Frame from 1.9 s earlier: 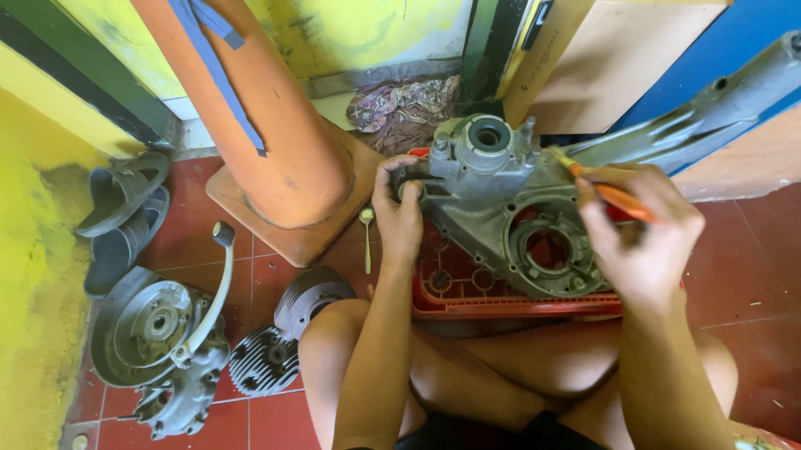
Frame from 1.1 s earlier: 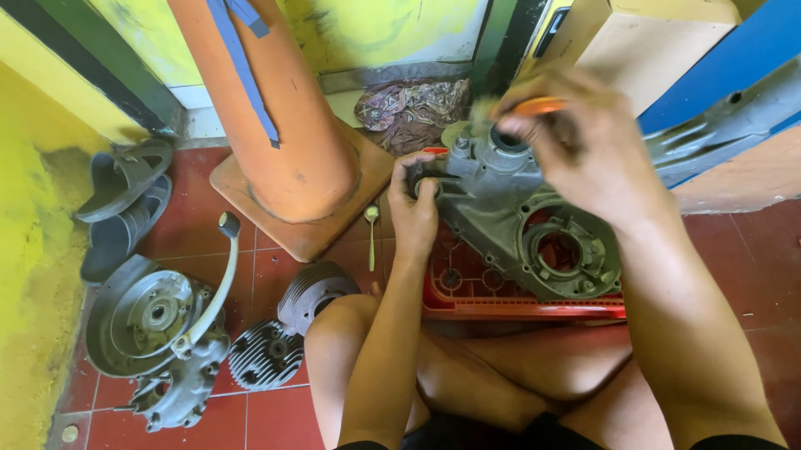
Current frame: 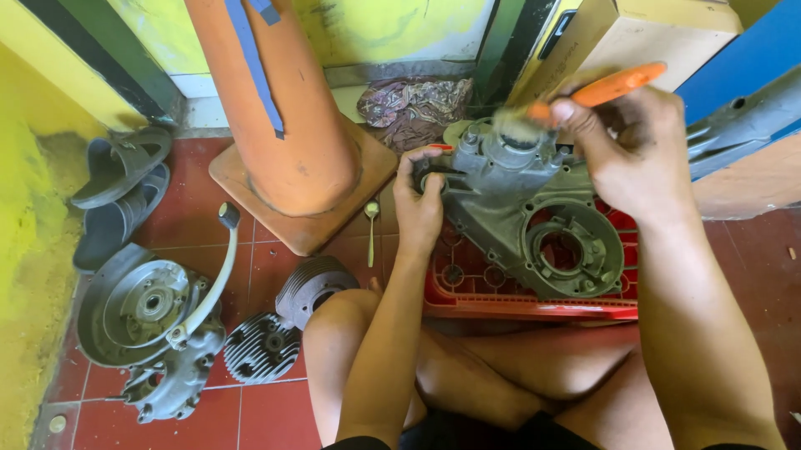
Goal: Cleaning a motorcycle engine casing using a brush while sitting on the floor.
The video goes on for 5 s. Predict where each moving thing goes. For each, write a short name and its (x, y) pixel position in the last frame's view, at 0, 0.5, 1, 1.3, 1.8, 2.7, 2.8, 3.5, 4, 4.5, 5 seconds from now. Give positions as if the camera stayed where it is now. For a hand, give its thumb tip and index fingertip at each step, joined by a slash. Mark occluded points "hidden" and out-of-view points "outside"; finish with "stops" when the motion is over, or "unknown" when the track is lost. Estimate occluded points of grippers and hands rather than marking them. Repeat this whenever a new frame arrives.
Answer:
orange-handled paintbrush: (581, 99) (598, 83) (633, 106) (634, 113) (655, 92) (436, 74) (431, 77) (438, 68) (433, 73) (431, 88) (430, 91)
grey engine casing with long arm: (548, 190) (548, 190) (548, 190) (554, 192) (550, 191) (513, 194) stops
left hand: (437, 181)/(438, 157) (438, 179)/(439, 156) (448, 167)/(439, 135) (476, 143)/(473, 121) (468, 137)/(480, 120) (422, 158)/(418, 139) (423, 158)/(418, 141) (424, 158)/(417, 137) (413, 156)/(409, 132) (392, 160)/(403, 148) (398, 180)/(403, 160)
right hand: (559, 102)/(566, 94) (576, 82)/(590, 85) (611, 109)/(612, 110) (611, 118)/(616, 118) (628, 92)/(637, 86) (433, 61)/(431, 54) (426, 76)/(426, 67) (436, 63)/(434, 57) (430, 72)/(430, 67) (427, 92)/(425, 88) (425, 97)/(426, 90)

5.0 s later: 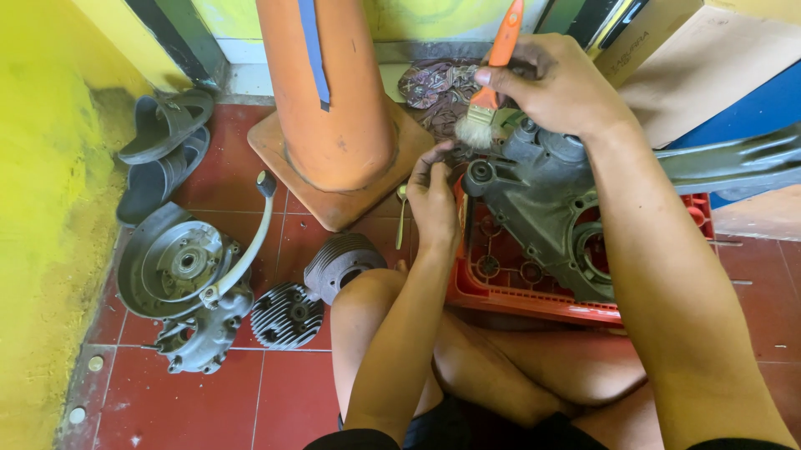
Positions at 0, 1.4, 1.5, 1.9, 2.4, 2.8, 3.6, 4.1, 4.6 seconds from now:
orange-handled paintbrush: (493, 75) (529, 168) (533, 173) (524, 175) (627, 198) (657, 196) (605, 252) (634, 242) (689, 219)
grey engine casing with long arm: (568, 191) (544, 225) (544, 226) (539, 231) (586, 186) (594, 195) (593, 192) (614, 198) (622, 193)
left hand: (444, 168)/(450, 147) (455, 160)/(472, 147) (454, 160)/(473, 148) (454, 159)/(472, 147) (453, 159)/(472, 147) (454, 160)/(472, 147) (448, 163)/(467, 149) (506, 164)/(502, 120) (509, 174)/(528, 119)
right hand: (488, 82)/(488, 74) (515, 182)/(526, 174) (529, 185)/(525, 165) (522, 186)/(525, 173) (607, 213)/(606, 201) (636, 206)/(637, 191) (589, 263)/(597, 248) (614, 232)/(638, 226) (683, 213)/(701, 217)

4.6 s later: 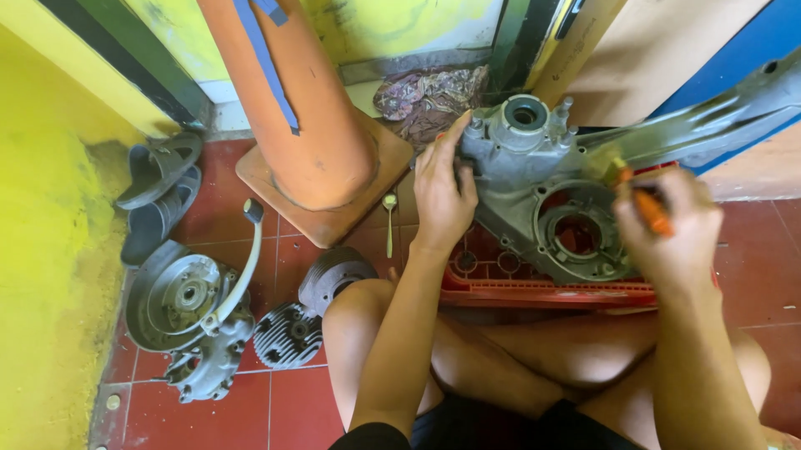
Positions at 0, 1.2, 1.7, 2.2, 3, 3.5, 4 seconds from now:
orange-handled paintbrush: (636, 194) (621, 107) (624, 114) (669, 127) (640, 114) (629, 123) (644, 120)
right hand: (630, 188)/(645, 191) (614, 108)/(637, 122) (610, 115)/(620, 123) (663, 119)/(673, 136) (632, 109)/(642, 124) (619, 137)/(620, 131) (631, 132)/(640, 128)

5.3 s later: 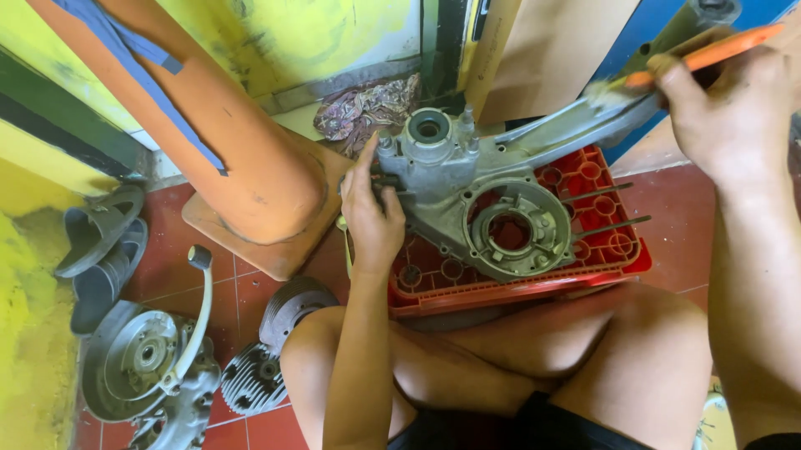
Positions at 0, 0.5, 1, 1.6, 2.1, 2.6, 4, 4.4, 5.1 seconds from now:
orange-handled paintbrush: (682, 65) (589, 50) (587, 9) (563, 86) (679, 139) (677, 178) (550, 214) (551, 230) (547, 227)
right hand: (656, 64)/(662, 61) (582, 70)/(612, 64) (594, 26)/(625, 19) (550, 87)/(562, 108) (679, 128)/(681, 131) (659, 171)/(666, 168) (530, 206)/(537, 208) (534, 227)/(539, 230) (527, 226)/(530, 223)

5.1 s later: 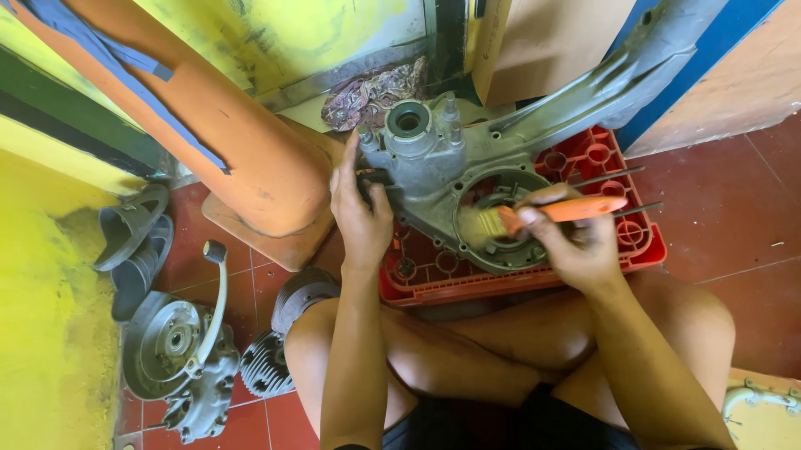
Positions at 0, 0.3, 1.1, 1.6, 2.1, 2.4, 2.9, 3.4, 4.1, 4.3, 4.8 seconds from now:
orange-handled paintbrush: (541, 215) (522, 209) (516, 231) (555, 220) (572, 215) (549, 224) (535, 221) (546, 215) (547, 235) (575, 217) (553, 223)
right hand: (519, 214)/(523, 211) (503, 222)/(505, 208) (496, 232)/(501, 218) (541, 239)/(538, 227) (552, 228)/(548, 219) (539, 242)/(538, 228) (508, 223)/(517, 214) (529, 219)/(542, 208) (536, 247)/(539, 231) (546, 222)/(554, 211) (531, 217)/(542, 214)

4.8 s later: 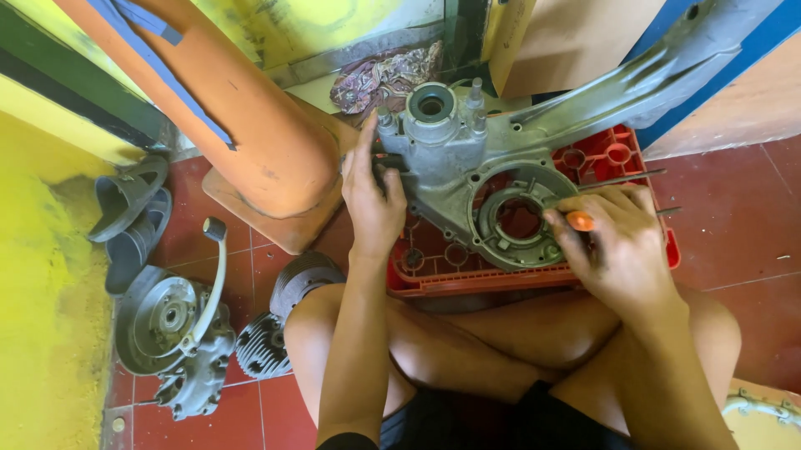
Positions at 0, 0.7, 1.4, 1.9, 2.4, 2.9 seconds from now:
orange-handled paintbrush: (576, 221) (521, 234) (545, 237) (622, 183) (637, 131) hidden
left hand: (385, 179)/(375, 119) (387, 178)/(377, 118) (386, 179)/(375, 119) (387, 177)/(375, 118) (387, 180)/(376, 120) (346, 159)/(345, 145)
right hand: (553, 214)/(565, 211) (514, 239)/(507, 217) (529, 246)/(522, 233) (594, 195)/(627, 172) (625, 124)/(639, 117) (797, 111)/(784, 96)

